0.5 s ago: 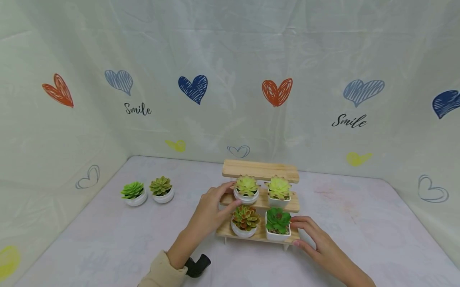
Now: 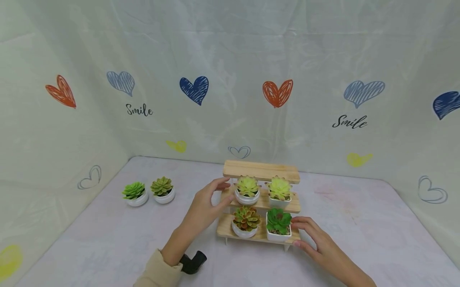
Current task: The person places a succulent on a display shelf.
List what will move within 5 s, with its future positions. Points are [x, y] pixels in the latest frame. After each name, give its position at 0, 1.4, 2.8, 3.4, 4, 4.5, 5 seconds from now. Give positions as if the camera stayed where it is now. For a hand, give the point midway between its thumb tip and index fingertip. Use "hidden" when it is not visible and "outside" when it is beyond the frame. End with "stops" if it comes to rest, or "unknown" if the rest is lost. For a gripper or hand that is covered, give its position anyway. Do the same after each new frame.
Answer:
left hand: [229, 189] [158, 176] [158, 184] [161, 186] [160, 188] [162, 191] [164, 188]

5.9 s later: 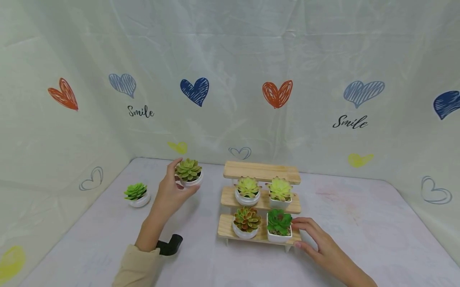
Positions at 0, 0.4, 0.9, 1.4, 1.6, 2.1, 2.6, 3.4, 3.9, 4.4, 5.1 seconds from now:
olive green succulent in round white pot: [189, 173] [205, 173] [212, 173] [218, 165] [220, 163] [231, 160] [246, 159] [267, 160] [276, 161] [281, 162] [285, 162]
left hand: [186, 173] [201, 175] [209, 176] [212, 169] [216, 167] [228, 163] [243, 161] [263, 160] [273, 161] [277, 162] [281, 161]

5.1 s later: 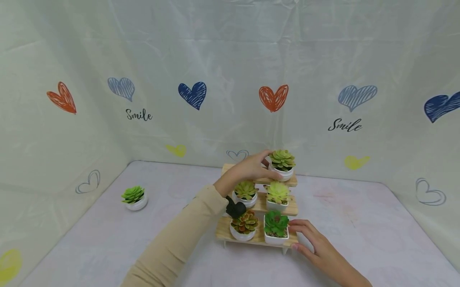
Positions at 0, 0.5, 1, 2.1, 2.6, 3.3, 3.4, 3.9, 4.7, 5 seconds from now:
left hand: [278, 164] [279, 163] [279, 163] [256, 159] [202, 165] [143, 180] [138, 181] [125, 189] [129, 197] [131, 198]

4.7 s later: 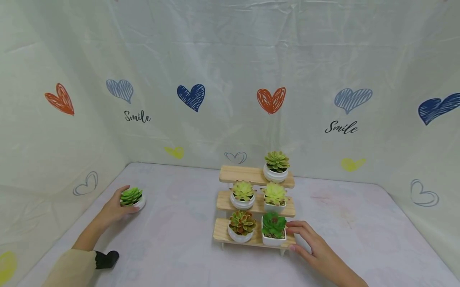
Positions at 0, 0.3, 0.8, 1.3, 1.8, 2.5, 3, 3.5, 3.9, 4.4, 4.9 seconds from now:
bright green succulent in round white pot: [132, 199] [133, 200] [142, 194] [159, 185] [180, 178] [213, 168] [226, 166] [234, 164] [237, 163] [241, 163] hidden
left hand: [127, 198] [129, 199] [139, 193] [157, 184] [178, 177] [211, 168] [224, 164] [232, 161] [236, 160] [241, 160] unknown

